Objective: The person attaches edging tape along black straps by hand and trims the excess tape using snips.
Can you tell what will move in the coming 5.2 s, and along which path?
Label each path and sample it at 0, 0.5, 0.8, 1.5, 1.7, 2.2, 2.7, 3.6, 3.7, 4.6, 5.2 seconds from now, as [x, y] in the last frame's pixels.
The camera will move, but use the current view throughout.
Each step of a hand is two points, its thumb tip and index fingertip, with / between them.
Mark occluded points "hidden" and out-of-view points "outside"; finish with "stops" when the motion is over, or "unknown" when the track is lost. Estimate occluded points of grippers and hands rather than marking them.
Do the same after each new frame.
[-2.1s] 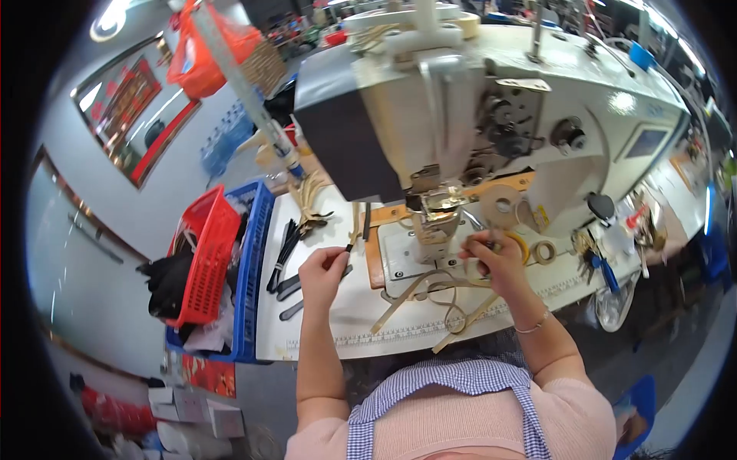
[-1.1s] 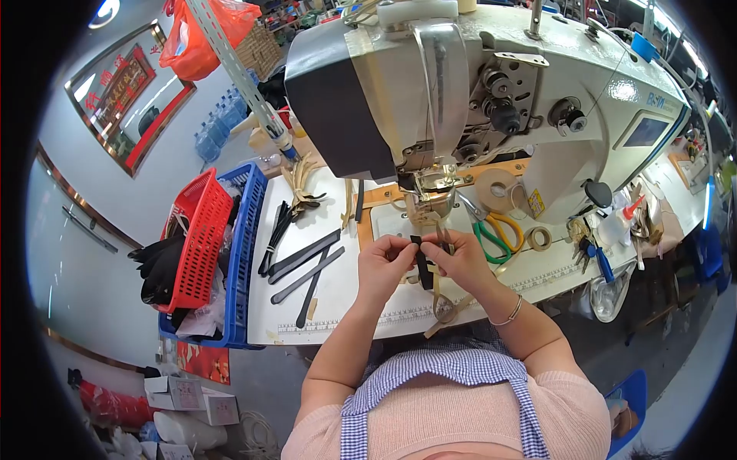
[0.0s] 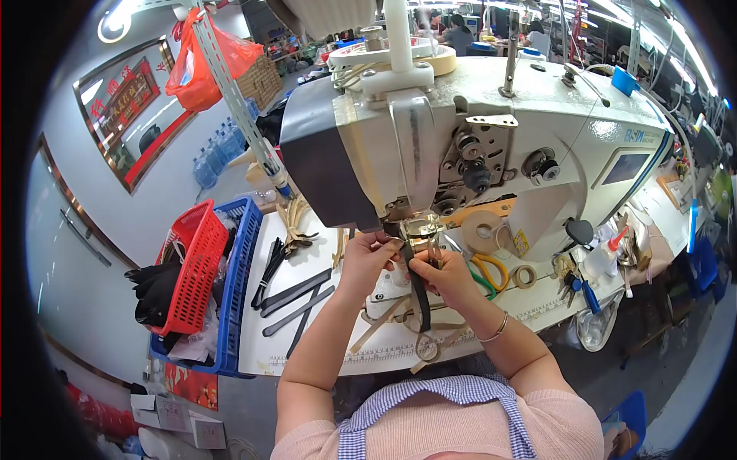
black strap: [418, 287] [413, 283] [420, 299] [413, 272] [411, 264] [409, 249] [405, 238] [393, 231] stops
beige edging tape: [424, 336] [422, 329] [414, 327] [421, 334] [421, 334] [416, 325] [412, 321] [390, 322] stops
small thread snips: [434, 254] [439, 274] [440, 283] [439, 279] [438, 280] [435, 267] [441, 276] [425, 266] [426, 265] [422, 265] [420, 265]
left hand: [397, 241]/[395, 242] [402, 275]/[419, 264] [413, 297]/[422, 284] [406, 296]/[421, 282] [408, 297]/[420, 281] [410, 266]/[412, 251] [400, 267]/[407, 255] [388, 245]/[392, 240] [388, 244]/[390, 241] [389, 244]/[387, 237] [386, 241]/[387, 234]
right hand: [413, 262]/[409, 264] [422, 281]/[413, 275] [423, 289]/[413, 284] [421, 284]/[411, 279] [421, 284]/[411, 277] [417, 270]/[408, 267] [424, 277]/[414, 270] [413, 268]/[405, 263] stops

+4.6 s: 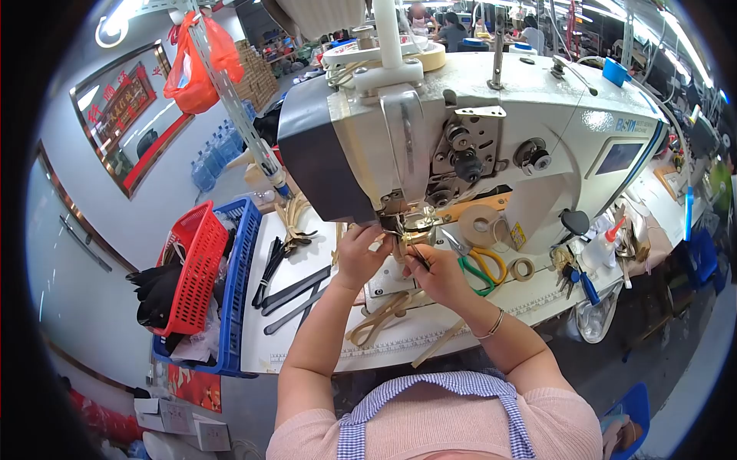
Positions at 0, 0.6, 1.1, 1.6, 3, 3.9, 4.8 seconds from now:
black strap: [388, 224] [389, 224] [388, 226] [389, 226] [390, 224] [395, 238] [409, 266]
beige edging tape: [385, 313] [385, 311] [386, 309] [383, 309] [388, 309] [387, 309] [420, 300]
left hand: [386, 238]/[384, 231] [383, 236]/[384, 228] [377, 242]/[382, 231] [378, 245]/[385, 236] [381, 242]/[385, 234] [386, 265]/[391, 252] [409, 285]/[414, 271]

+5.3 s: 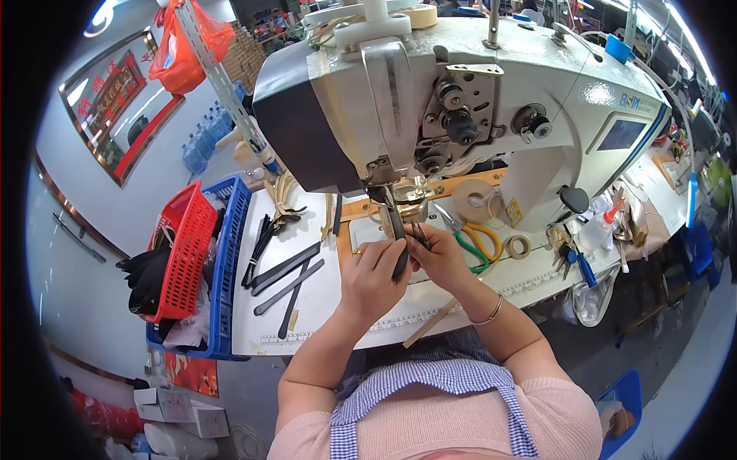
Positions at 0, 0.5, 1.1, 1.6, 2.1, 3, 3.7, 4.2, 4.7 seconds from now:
black strap: [398, 235] [398, 233] [393, 215] [392, 216] [382, 202] [358, 218] [328, 223] [317, 276] [313, 182]
beige edging tape: [410, 273] [412, 274] [394, 284] [394, 281] [388, 279] [377, 284] [356, 296] [333, 315] [334, 297]
small thread snips: [420, 237] [420, 238] [419, 237] [423, 244] [421, 236] [431, 255] [407, 255] [365, 272] [391, 281]
left hand: [400, 261]/[402, 244] [399, 258]/[400, 241] [393, 240]/[394, 219] [390, 234]/[396, 224] [386, 220]/[389, 211] [376, 241]/[356, 200] [315, 288]/[322, 235] [283, 322]/[304, 272] [323, 203]/[317, 191]
right hand: [406, 240]/[396, 235] [404, 240]/[395, 237] [404, 238]/[395, 235] [411, 246]/[401, 244] [407, 235]/[397, 230] [413, 258]/[409, 250] [391, 267]/[388, 247] [347, 283]/[347, 278] [328, 271]/[326, 263]

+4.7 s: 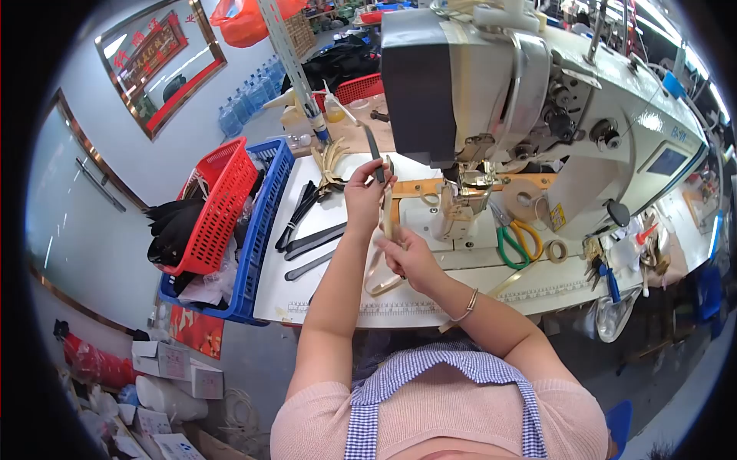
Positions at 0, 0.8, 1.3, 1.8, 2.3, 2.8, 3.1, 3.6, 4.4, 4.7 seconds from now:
black strap: [374, 153] [407, 184] stops
black strap: [313, 263] [313, 263] [313, 263] [313, 263] [313, 263] [321, 261] [362, 229] [416, 259] [413, 282] [416, 287]
beige edging tape: [385, 270] [417, 275] [416, 277] [399, 281] [400, 286] [409, 292] [409, 286] [424, 288] stops
small thread snips: [445, 262] [472, 280] [469, 289] [467, 272] [472, 261] [492, 243] [479, 242] [442, 238] stops
left hand: [386, 174]/[381, 162] [179, 391]/[115, 323] unknown
right hand: [385, 242]/[380, 235] [465, 265]/[455, 269] [462, 266]/[454, 268] [450, 275]/[443, 271] [452, 267]/[447, 262] [468, 253]/[468, 249] [455, 252]/[451, 247] [422, 248]/[423, 247] [424, 246]/[427, 248] [427, 252]/[430, 250]

